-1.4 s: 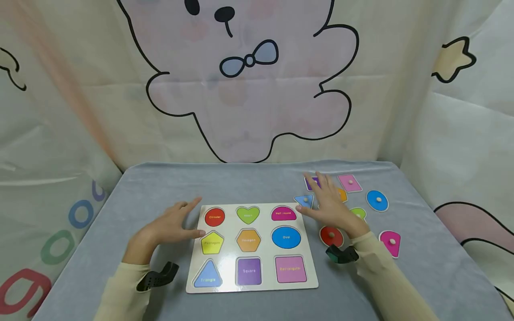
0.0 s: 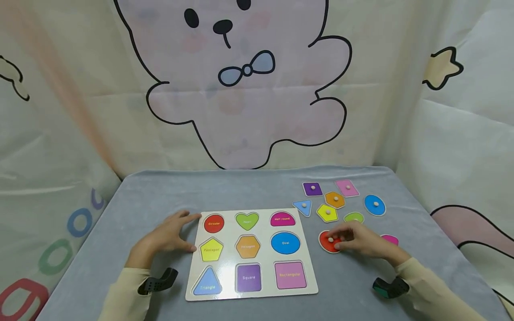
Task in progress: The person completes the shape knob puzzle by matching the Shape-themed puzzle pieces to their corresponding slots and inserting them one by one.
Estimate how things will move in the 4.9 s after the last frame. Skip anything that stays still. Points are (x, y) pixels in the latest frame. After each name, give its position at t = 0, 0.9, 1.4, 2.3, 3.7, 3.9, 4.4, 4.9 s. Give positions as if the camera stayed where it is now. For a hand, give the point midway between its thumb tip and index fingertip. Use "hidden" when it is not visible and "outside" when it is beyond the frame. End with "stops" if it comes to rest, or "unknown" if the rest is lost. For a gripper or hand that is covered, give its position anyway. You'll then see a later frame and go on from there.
red circle puzzle piece: (330, 241) (330, 240) (322, 231) (294, 219) (266, 215) (262, 214) (250, 214) (239, 215)
right hand: (334, 243) (335, 240) (326, 231) (298, 220) (270, 215) (266, 215) (253, 215) (240, 215)

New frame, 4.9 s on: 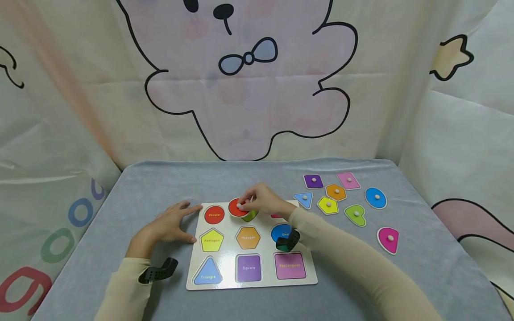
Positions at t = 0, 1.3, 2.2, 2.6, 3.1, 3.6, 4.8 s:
red circle puzzle piece: (239, 208) (215, 213) stops
right hand: (241, 208) (217, 213) (215, 216) (215, 212) (224, 206) (241, 205) (302, 200)

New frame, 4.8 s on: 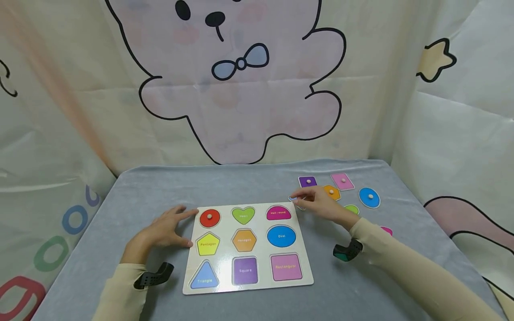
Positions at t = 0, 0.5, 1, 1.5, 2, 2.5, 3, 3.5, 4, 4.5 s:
green heart puzzle piece: (352, 210) (352, 210) (352, 210) (352, 210) (352, 210) (348, 214) (348, 215) (347, 214) (339, 204) (313, 200)
right hand: (297, 201) (312, 200) (323, 201) (338, 204) (349, 207) (354, 213) (355, 217) (355, 216) (346, 206) (321, 201)

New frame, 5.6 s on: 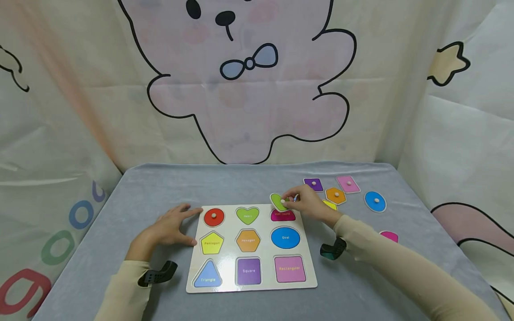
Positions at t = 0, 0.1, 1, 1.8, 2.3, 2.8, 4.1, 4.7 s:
green heart puzzle piece: (279, 202) (276, 202) (252, 207) (247, 213) stops
right hand: (286, 203) (283, 204) (257, 208) (250, 214) (250, 216) (250, 217) (288, 202) (315, 198)

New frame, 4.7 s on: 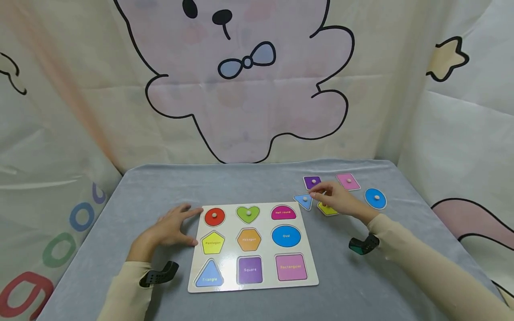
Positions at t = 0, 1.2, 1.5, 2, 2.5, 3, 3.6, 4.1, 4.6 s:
magenta half-round puzzle piece: (388, 239) (388, 239) (388, 239) (388, 241) (389, 240) (389, 240) (388, 240) (378, 232) (362, 219)
right hand: (315, 196) (371, 215) (379, 222) (394, 236) (394, 239) (397, 241) (397, 241) (386, 232) (370, 220)

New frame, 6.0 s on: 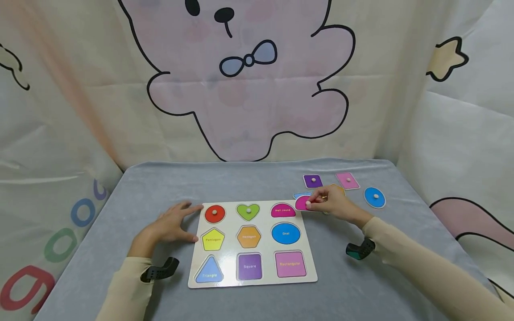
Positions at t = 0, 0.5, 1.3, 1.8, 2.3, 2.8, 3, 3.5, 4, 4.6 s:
magenta half-round puzzle piece: (305, 203) (288, 204) (282, 209) stops
right hand: (312, 207) (294, 206) (286, 211) (286, 212) (285, 213) (285, 210) (287, 208) (298, 201) (308, 193) (328, 192)

